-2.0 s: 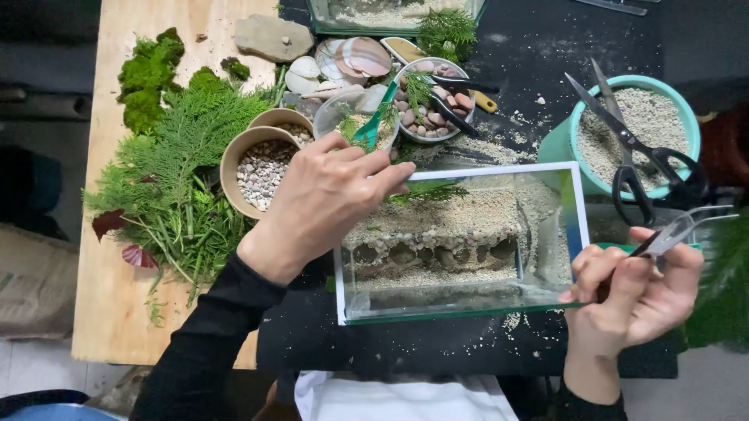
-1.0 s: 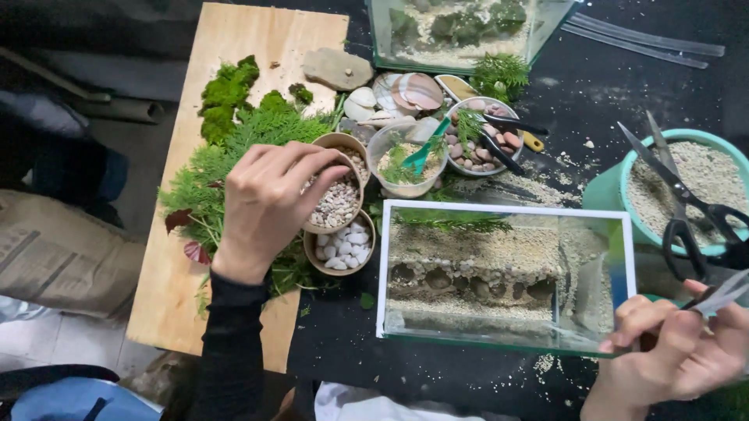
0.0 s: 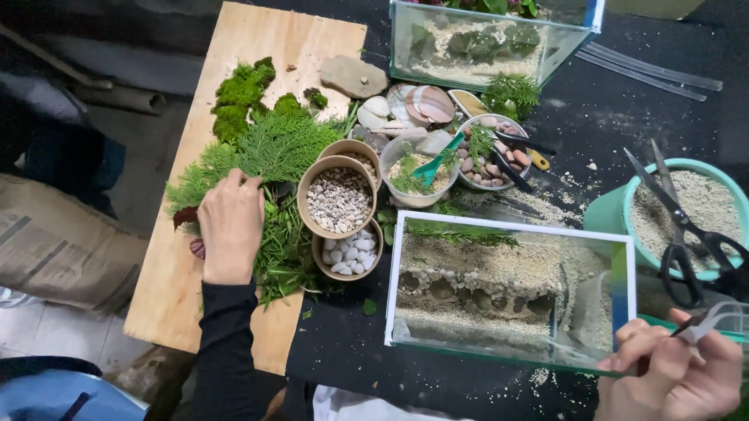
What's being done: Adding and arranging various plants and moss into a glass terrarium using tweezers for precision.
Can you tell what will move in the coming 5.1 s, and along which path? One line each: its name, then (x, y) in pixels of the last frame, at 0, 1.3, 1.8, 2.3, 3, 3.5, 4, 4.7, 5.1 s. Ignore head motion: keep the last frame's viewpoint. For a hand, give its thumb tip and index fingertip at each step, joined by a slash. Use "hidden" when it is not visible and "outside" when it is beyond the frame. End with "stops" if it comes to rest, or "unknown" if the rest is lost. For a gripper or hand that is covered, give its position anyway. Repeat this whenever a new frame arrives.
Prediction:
metal tweezers: (695, 327) (551, 94) hidden hidden (535, 90) (481, 184) (522, 192) (508, 170) (549, 139)
bushy green conifer bunch: (510, 96) (510, 96) (510, 96) (510, 96) (490, 83) (422, 167) (425, 178) (457, 156) (491, 121)
left hand: (256, 194)/(257, 177) (302, 160)/(290, 147) (347, 173)/(337, 157) (359, 173)/(347, 157) (374, 169)/(361, 152) (438, 194)/(412, 155) (400, 166)/(418, 152) (417, 162)/(432, 146) (464, 180)/(436, 160)
right hand: (680, 326)/(675, 317) (555, 96)/(569, 94) (562, 81)/(562, 96) (543, 90)/(560, 108) (529, 90)/(527, 82) (479, 191)/(472, 180) (524, 212)/(521, 209) (469, 192)/(476, 203) (496, 165)/(503, 171)

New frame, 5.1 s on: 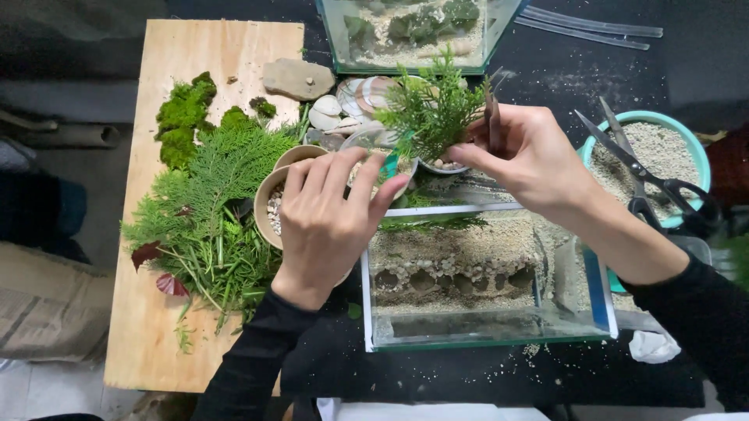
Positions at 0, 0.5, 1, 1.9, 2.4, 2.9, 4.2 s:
metal tweezers: (493, 117) (458, 140) (461, 141) (465, 130) (484, 111) (478, 117) (464, 186)
bushy green conifer bunch: (433, 108) (413, 140) (412, 133) (432, 119) (457, 81) (435, 92) (420, 194)
small green conifer sprig: hidden hidden hidden (395, 205) (396, 192) (404, 184) (413, 143)
left hand: (411, 175)/(380, 158) (416, 180)/(384, 190) (406, 180)/(379, 206) (419, 180)/(408, 172) (416, 179)/(405, 168) (438, 196)/(404, 164) (410, 173)/(394, 168)
right hand: (445, 152)/(453, 156) (419, 175)/(418, 176) (419, 172)/(411, 163) (421, 160)/(439, 164) (436, 129)/(461, 146) (435, 145)/(462, 153) (460, 198)/(449, 180)

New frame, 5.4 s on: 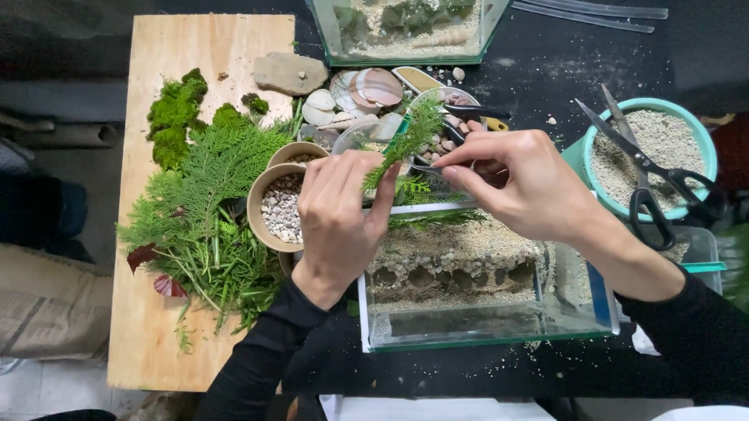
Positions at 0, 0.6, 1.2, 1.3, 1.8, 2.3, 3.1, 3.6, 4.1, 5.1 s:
metal tweezers: (451, 171) (474, 167) (473, 165) (468, 164) (461, 167) (477, 178) (496, 177) (557, 246) (530, 220) (518, 227)
small green conifer sprig: (407, 138) (405, 142) (408, 157) (409, 158) (413, 154) (442, 170) (464, 172) (526, 238) (497, 212) (505, 219)
flat green conifer sprig: hidden hidden hidden hidden (346, 149) (351, 146) (353, 145) (352, 146) (348, 155) (360, 163)
left hand: (399, 169)/(387, 163) (394, 169)/(383, 165) (410, 178)/(389, 168) (409, 177)/(389, 169) (415, 181)/(390, 171) (427, 191)/(411, 176) (432, 196)/(425, 167) (438, 197)/(422, 175) (461, 218)/(439, 190) (471, 202)/(503, 177)
right hand: (445, 173)/(432, 166) (469, 171)/(457, 158) (474, 173)/(459, 155) (466, 173)/(451, 152) (467, 174)/(453, 158) (481, 188)/(471, 173) (488, 190)/(490, 178) (552, 258)/(561, 253) (570, 234)/(555, 240) (559, 241)/(544, 248)

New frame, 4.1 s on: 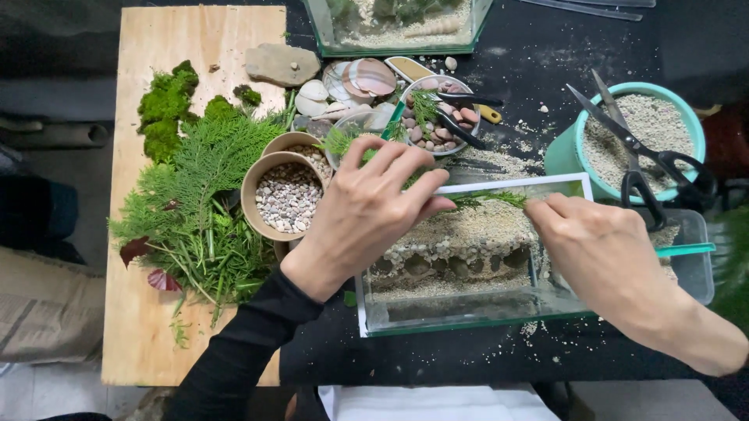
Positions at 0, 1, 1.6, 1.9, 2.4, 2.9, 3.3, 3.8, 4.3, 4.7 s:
small green conifer sprig: (491, 199) (499, 207) (491, 210) (488, 210) (480, 213) (475, 212) (472, 213) (471, 212) (475, 210) (477, 208)
left hand: (456, 200)/(435, 174) (466, 188)/(497, 161) (461, 190)/(485, 171) (457, 191)/(490, 163) (439, 209)/(452, 225) (427, 203)/(454, 208) (426, 210)/(447, 224) (431, 212)/(441, 219) (436, 219)/(430, 236) (432, 218)/(425, 239)
right hand: (563, 219)/(549, 225) (553, 227)/(539, 234) (535, 223)/(520, 234) (532, 223)/(519, 234) (531, 226)/(519, 234) (531, 221)/(515, 230) (520, 216)/(511, 225) (515, 219)/(510, 227) (532, 225)/(526, 237) (522, 218)/(525, 234)

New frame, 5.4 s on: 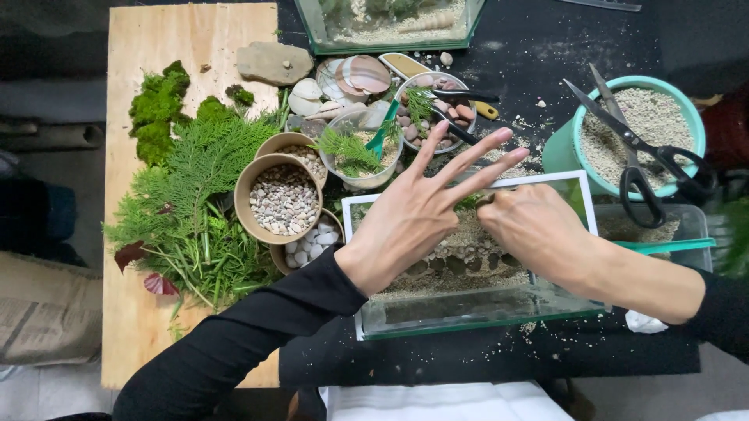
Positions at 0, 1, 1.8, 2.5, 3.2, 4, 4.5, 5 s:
metal tweezers: hidden hidden hidden hidden hidden (505, 251) (513, 243) (546, 238)
left hand: (427, 211)/(425, 228) (425, 208)/(417, 228) (420, 205)/(416, 231) (417, 205)/(415, 229) (418, 212)/(416, 238) (467, 207)/(467, 164) (401, 183)/(479, 147) (391, 183)/(408, 124)
right hand: (502, 218)/(508, 225) (532, 223)/(518, 231) (531, 218)/(516, 224) (530, 218)/(514, 224) (523, 214)/(510, 223) (514, 268)/(510, 246) (519, 259)/(518, 239) (541, 250)/(553, 228)

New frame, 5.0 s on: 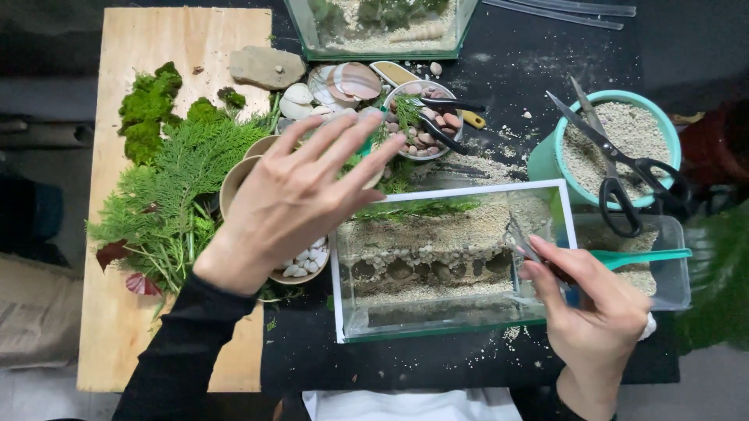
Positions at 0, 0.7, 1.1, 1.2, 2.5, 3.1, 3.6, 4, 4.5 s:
metal tweezers: (529, 249) (518, 254) (514, 253) (514, 253) (573, 202) (480, 174) (530, 164) (496, 190) (507, 219)
flat green conifer sprig: (329, 154) (329, 154) (344, 154) (347, 155) hidden hidden (524, 138) (498, 162) (495, 195)
left hand: (379, 191)/(397, 133) (270, 175)/(265, 142) (338, 175)/(328, 157) (343, 180)/(331, 165) (373, 170)/(384, 165) (418, 183)/(426, 180) (464, 204)/(434, 180) (463, 203)/(433, 198) (430, 188)/(422, 194)
right hand: (524, 261)/(536, 239) (516, 264)/(526, 244) (516, 262)/(521, 242) (515, 262)/(521, 242) (548, 202)/(555, 178) (467, 187)/(462, 167) (485, 191)/(497, 189) (467, 207)/(475, 209) (509, 237)/(497, 222)

